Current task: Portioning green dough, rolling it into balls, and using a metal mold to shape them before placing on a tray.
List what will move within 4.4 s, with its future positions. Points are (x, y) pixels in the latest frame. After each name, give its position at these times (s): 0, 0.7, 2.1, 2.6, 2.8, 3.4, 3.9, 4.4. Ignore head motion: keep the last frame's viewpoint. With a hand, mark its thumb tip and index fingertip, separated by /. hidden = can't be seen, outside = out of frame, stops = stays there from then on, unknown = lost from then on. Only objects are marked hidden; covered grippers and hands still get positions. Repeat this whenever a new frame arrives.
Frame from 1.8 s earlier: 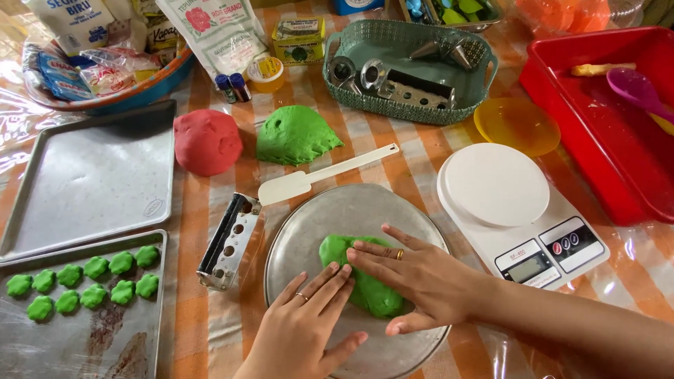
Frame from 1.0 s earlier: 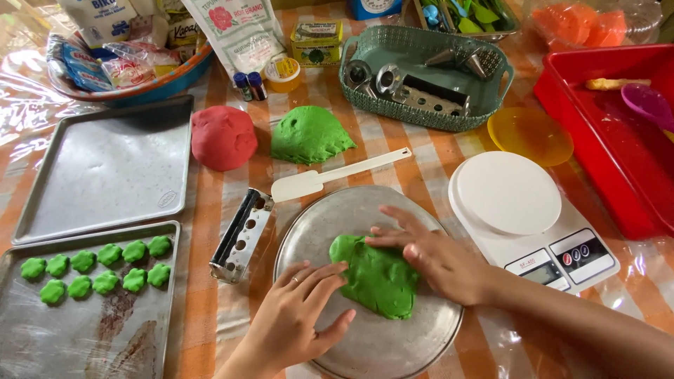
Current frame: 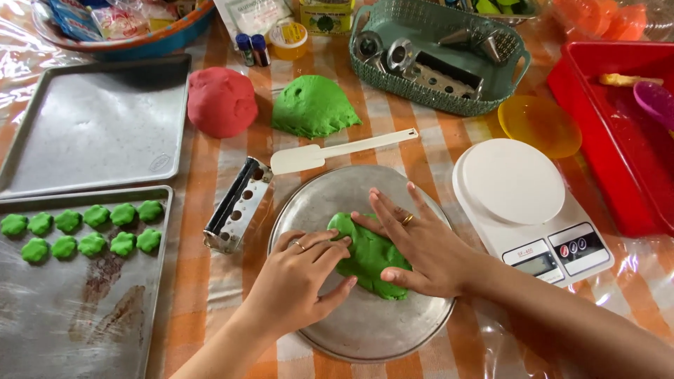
left hand: (354, 276)/(348, 251) (353, 264)/(352, 219) (369, 318)/(346, 235) (365, 323)/(358, 250) (376, 329)/(372, 249) (391, 339)/(381, 284) (390, 333)/(376, 290) (395, 340)/(393, 278)
right hand: (383, 275)/(372, 199) (381, 279)/(367, 207) (374, 267)/(356, 204) (373, 271)/(354, 207) (382, 262)/(355, 206) (393, 275)/(377, 196) (392, 271)/(378, 189) (383, 243)/(372, 193)

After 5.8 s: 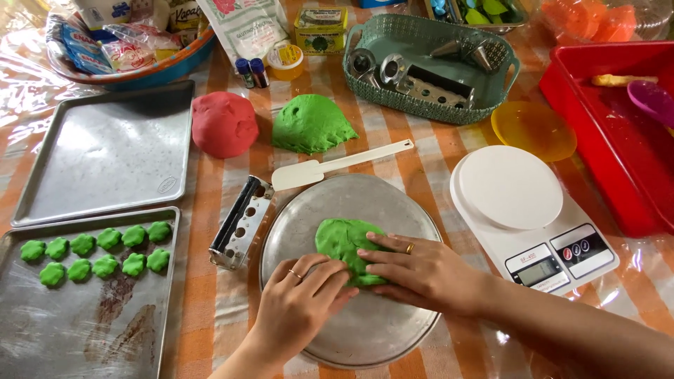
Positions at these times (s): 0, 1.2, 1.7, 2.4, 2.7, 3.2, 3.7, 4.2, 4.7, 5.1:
green dough portion: (352, 251) (370, 263) (371, 248) (370, 249) (369, 255) (374, 248) (370, 245) (385, 234) (386, 269) (383, 277)
round metal tray: (352, 271) (391, 282) (394, 279) (394, 279) (394, 279) (394, 279) (394, 279) (394, 279) (409, 297) (410, 302)
left hand: (356, 284)/(343, 278) (382, 323)/(363, 305) (375, 306)/(366, 290) (368, 297)/(358, 274) (361, 293)/(354, 276) (355, 281)/(361, 261) (357, 276)/(364, 257) (367, 287)/(350, 244) (369, 287)/(370, 277) (377, 307)/(366, 283)
right hand: (374, 291)/(366, 271) (375, 336)/(381, 306) (384, 294)/(373, 276) (379, 288)/(375, 272) (383, 277)/(373, 259) (393, 277)/(385, 250) (385, 262)/(383, 241) (393, 244)/(392, 226) (391, 298)/(399, 273) (387, 304)/(381, 281)

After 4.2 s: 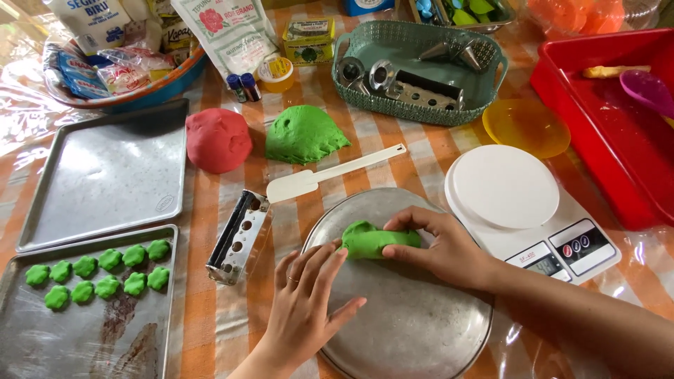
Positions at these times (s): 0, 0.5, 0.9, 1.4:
green dough portion: (379, 241) (380, 278) (378, 286) (371, 278)
round metal tray: (396, 288) (404, 304) stops
left hand: (364, 296)/(343, 254) (365, 296)/(364, 286) (374, 315)/(361, 293) (361, 301)/(355, 267)
right hand: (387, 251)/(386, 233) (386, 307)/(392, 281) (383, 312)/(377, 290) (380, 302)/(373, 275)

